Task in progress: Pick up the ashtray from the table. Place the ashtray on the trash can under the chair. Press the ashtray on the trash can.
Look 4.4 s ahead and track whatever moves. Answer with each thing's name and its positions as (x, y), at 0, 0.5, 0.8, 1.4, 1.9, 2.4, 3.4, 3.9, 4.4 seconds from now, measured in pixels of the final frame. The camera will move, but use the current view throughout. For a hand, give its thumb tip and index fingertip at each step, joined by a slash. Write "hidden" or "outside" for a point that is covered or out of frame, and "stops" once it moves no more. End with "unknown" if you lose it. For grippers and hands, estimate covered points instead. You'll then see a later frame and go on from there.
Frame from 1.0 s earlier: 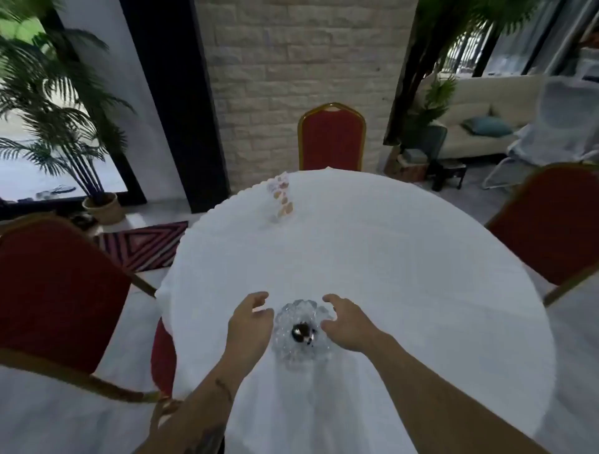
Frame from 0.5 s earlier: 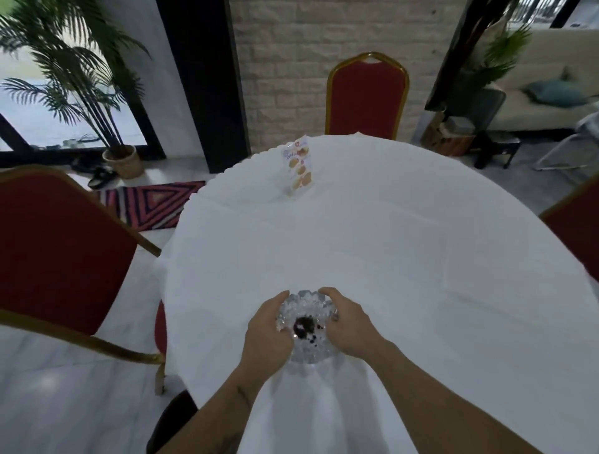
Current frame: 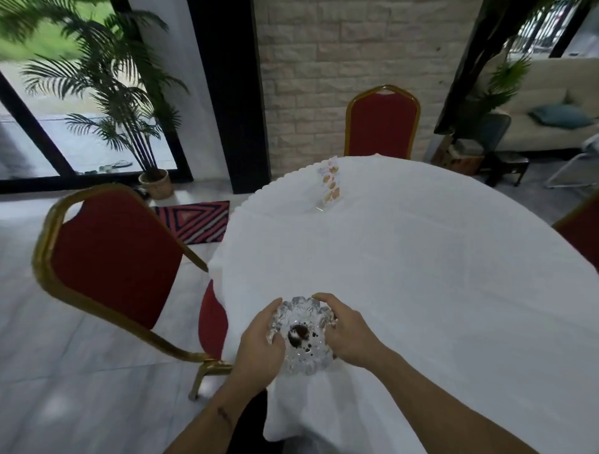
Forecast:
clear glass ashtray: (301, 334) (159, 438) outside (201, 436) (225, 430) (219, 429) (222, 440) (217, 439) (214, 441)
left hand: (275, 336)/(281, 301) (134, 425)/(148, 385) (107, 448)/(119, 411) (182, 430)/(192, 405) (210, 426)/(215, 405) (208, 429)/(215, 407) (208, 443)/(220, 424) (202, 431)/(216, 418) (200, 429)/(215, 422)
right hand: (335, 326)/(312, 301) (206, 413)/(193, 371) (168, 436)/(167, 395) (226, 421)/(222, 391) (242, 419)/(236, 400) (242, 431)/(227, 417) (242, 437)/(230, 414) (234, 439)/(222, 417) (231, 442)/(217, 424)

